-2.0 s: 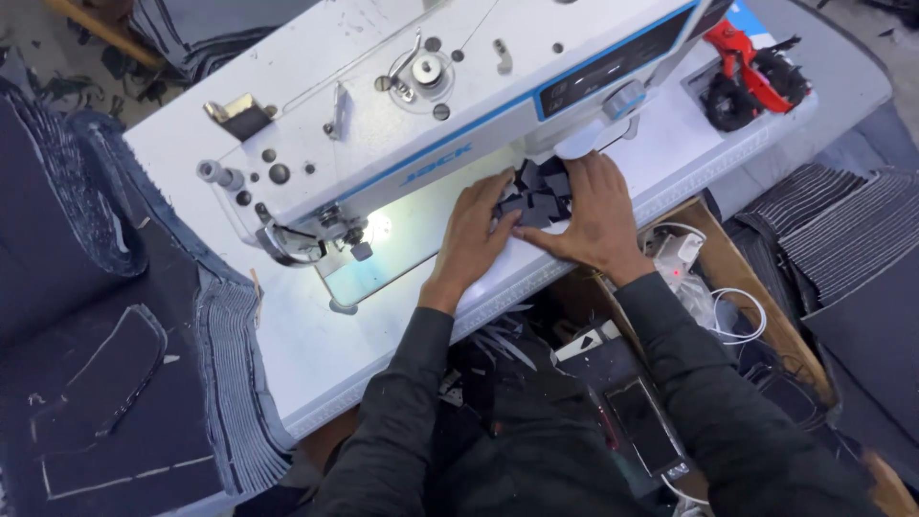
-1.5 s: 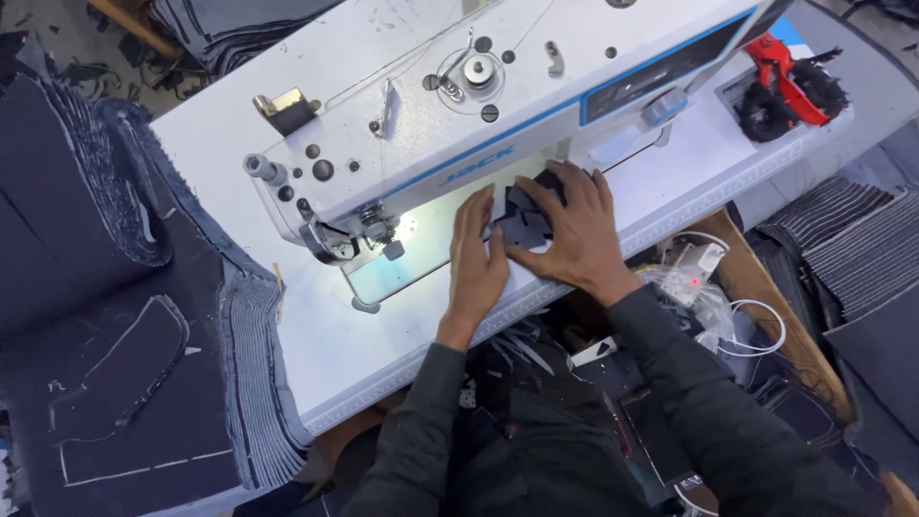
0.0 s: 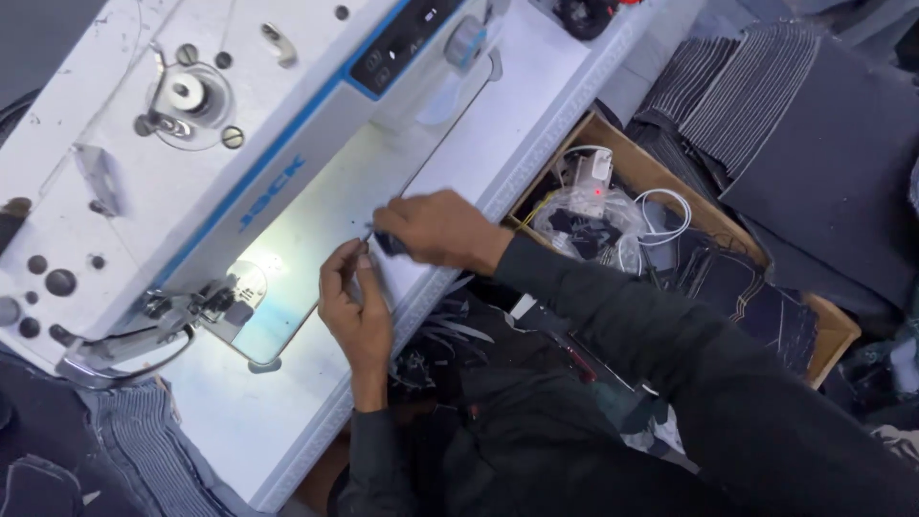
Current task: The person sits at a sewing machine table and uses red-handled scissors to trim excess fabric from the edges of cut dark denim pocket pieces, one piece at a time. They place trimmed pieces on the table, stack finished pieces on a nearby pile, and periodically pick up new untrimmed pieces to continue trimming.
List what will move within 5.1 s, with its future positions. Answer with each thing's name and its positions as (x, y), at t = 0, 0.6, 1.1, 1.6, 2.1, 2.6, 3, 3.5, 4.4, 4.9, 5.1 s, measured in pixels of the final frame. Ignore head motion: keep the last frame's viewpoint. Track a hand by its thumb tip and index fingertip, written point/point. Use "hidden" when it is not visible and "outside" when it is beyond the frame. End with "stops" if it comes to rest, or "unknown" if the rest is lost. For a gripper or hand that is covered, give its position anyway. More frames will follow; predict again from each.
bunch of small denim squares: (389, 238) (590, 217) (598, 231) stops
curved dark denim pocket pieces: (40, 491) (40, 491) (40, 491) (40, 491) (40, 491) (40, 491) (40, 491) outside outside (66, 516) (70, 513)
left hand: (364, 257)/(358, 240) (450, 236)/(403, 203) (475, 214)/(468, 204) (505, 334)/(479, 295) (419, 353)/(410, 343) (395, 446)/(388, 429) outside outside outside outside outside
right hand: (396, 242)/(380, 221) (591, 235)/(603, 200) (528, 264)/(513, 253) (585, 247)/(597, 215) (451, 327)/(444, 277) (424, 395)/(410, 380) (281, 384)/(284, 368) (269, 410)/(273, 403) (274, 414)/(276, 407) (280, 422)/(280, 414) (280, 422)/(280, 415)

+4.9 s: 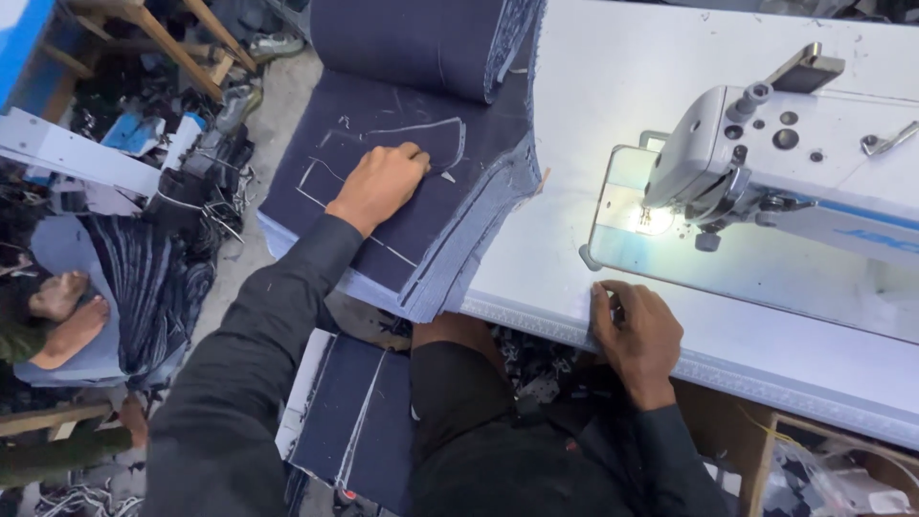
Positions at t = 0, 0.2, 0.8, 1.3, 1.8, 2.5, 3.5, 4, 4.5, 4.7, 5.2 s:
curved dark denim pocket pieces: (416, 146) (418, 148) (422, 149) (584, 329) (582, 391) (571, 383) (578, 392) (575, 392) (563, 382) stops
left hand: (427, 174)/(420, 169) (411, 179)/(416, 170) (417, 163)/(421, 156) (587, 382)/(594, 360) (612, 388)/(624, 375) (520, 316)/(616, 332) (535, 316)/(626, 345) (533, 324)/(621, 340) (542, 319)/(591, 330) stops
right hand: (596, 291)/(603, 288) (595, 291)/(602, 289) (599, 291)/(605, 289) (597, 360)/(591, 345) (594, 387)/(594, 365) (612, 405)/(619, 388) (609, 406)/(614, 400) (606, 404)/(610, 400) (607, 400)/(619, 388) (603, 398)/(616, 386) (595, 398)/(606, 392)

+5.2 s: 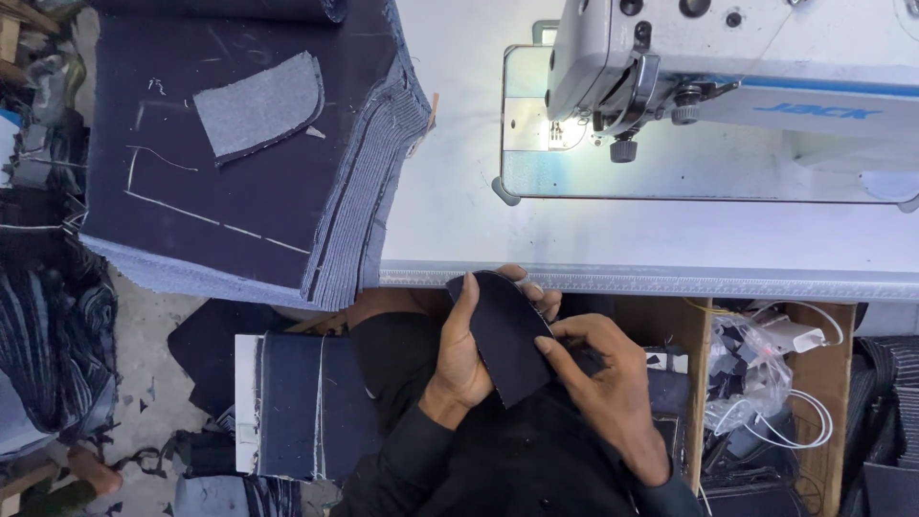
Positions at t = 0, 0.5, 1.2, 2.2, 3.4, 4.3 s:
red scissors with black wrapped handles: hidden hidden hidden outside (619, 368) (621, 357)
curved dark denim pocket pieces: (507, 336) (514, 338) (552, 309) (625, 267) (643, 249) (641, 278)
left hand: (465, 275)/(518, 273) (475, 285)/(524, 278) (547, 288)/(578, 287) (601, 318)/(604, 285) (627, 296)/(628, 267) (628, 299)/(627, 263)
right hand: (544, 343)/(555, 332) (557, 340)/(564, 332) (570, 323)/(568, 325) outside (612, 409)/(608, 377) (591, 401)/(596, 393)

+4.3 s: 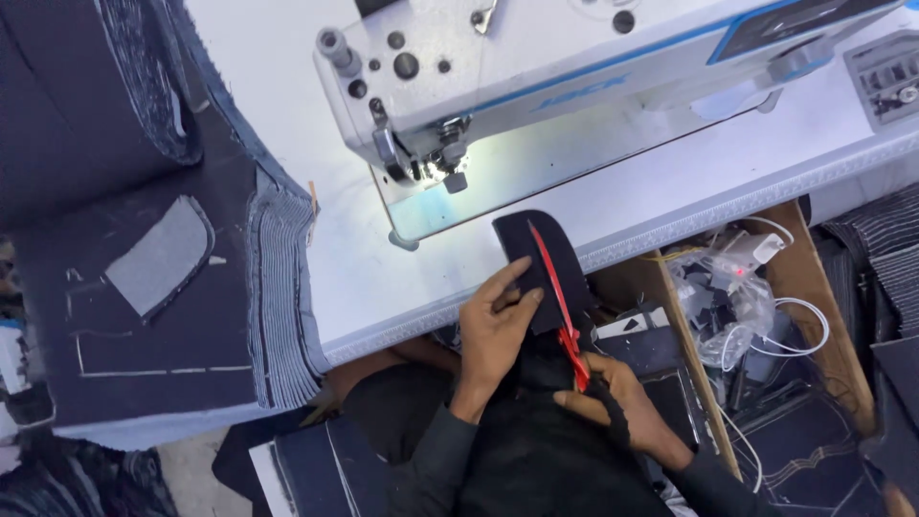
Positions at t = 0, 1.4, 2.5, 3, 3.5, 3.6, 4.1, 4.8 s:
red scissors with black wrapped handles: (570, 342) (616, 274) (657, 274) (661, 265) (666, 251) (668, 252) (658, 241) (664, 248)
curved dark denim pocket pieces: (543, 270) (628, 204) (763, 169) stops
straight dark denim strip: hidden hidden (632, 196) (651, 185) (618, 151) (621, 145) (635, 158) (621, 146)
left hand: (539, 294)/(527, 261) (584, 258)/(581, 225) (636, 198)/(622, 204) (650, 181)/(643, 192) (640, 169)/(627, 153) (642, 164)/(622, 132) (633, 164)/(629, 167) (630, 153)/(613, 145)
right hand: (557, 395)/(563, 384) (591, 334)/(610, 343) (662, 321)/(665, 343) (664, 304)/(673, 321) (664, 287)/(678, 307) (677, 286)/(682, 312) (668, 275)/(675, 304) (671, 285)/(677, 307)

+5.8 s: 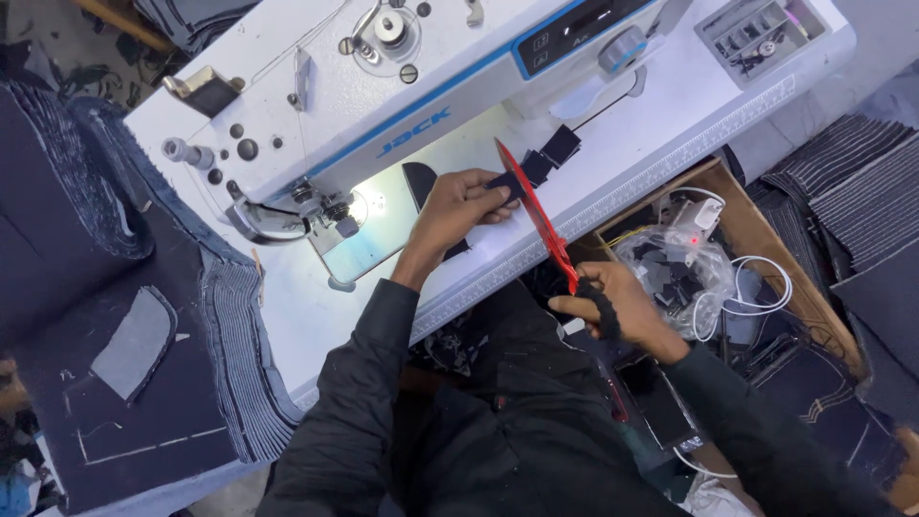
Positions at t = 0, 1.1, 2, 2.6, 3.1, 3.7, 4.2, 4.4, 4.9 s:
red scissors with black wrapped handles: (561, 253) (699, 64) (689, 84) stops
curved dark denim pocket pieces: (425, 192) (425, 192) (425, 192) (425, 192) (410, 312) (361, 381) (350, 369) (372, 329) (391, 342)
straight dark denim strip: (514, 181) (576, 195) hidden hidden hidden hidden hidden hidden hidden
left hand: (504, 190)/(510, 183) (561, 231)/(576, 195) (576, 325)/(588, 295) (455, 301)/(453, 286) (469, 361)/(453, 323) (442, 346)/(464, 329) (404, 303)/(439, 293) (448, 333)/(443, 307) (458, 346)/(453, 327)
right hand: (553, 303)/(567, 303) (673, 130)/(704, 100) (587, 278)/(566, 279) (670, 260)/(673, 253) (488, 316)/(477, 324) (472, 384)/(469, 354) (457, 358)/(451, 354) (467, 314)/(467, 328) (641, 139)/(661, 139)

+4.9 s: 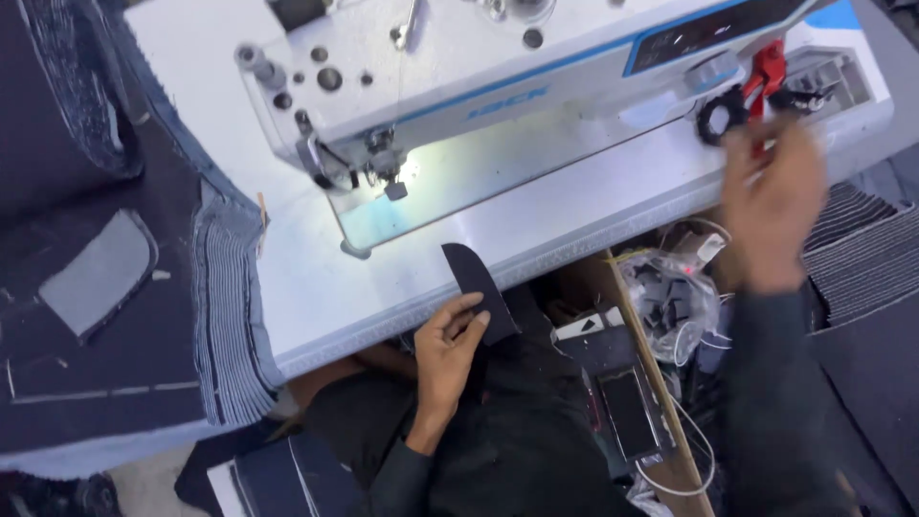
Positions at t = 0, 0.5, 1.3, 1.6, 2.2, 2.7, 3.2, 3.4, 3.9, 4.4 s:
red scissors with black wrapped handles: (757, 93) (662, 237) (539, 373) (540, 370) (537, 365) (530, 359) (526, 336) (542, 354) (536, 347) (577, 316)
curved dark denim pocket pieces: (480, 292) (468, 282) (477, 282) (477, 278) (482, 294) (486, 304) (486, 301) (479, 309) (480, 314) (456, 288)
left hand: (482, 314)/(478, 294) (481, 316)/(477, 297) (498, 326)/(488, 290) (498, 324)/(484, 283) (493, 326)/(478, 284) (496, 325)/(482, 286) (494, 317)/(482, 278) (485, 313)/(479, 285) (487, 326)/(498, 315) (463, 300)/(465, 266)
right hand: (733, 137)/(751, 141) (637, 273)/(635, 275) (522, 428)/(555, 404) (526, 418)/(552, 408) (523, 407)/(550, 399) (521, 406)/(543, 396) (516, 382)/(540, 380) (540, 399)/(547, 391) (538, 392)/(533, 365) (569, 357)/(575, 374)

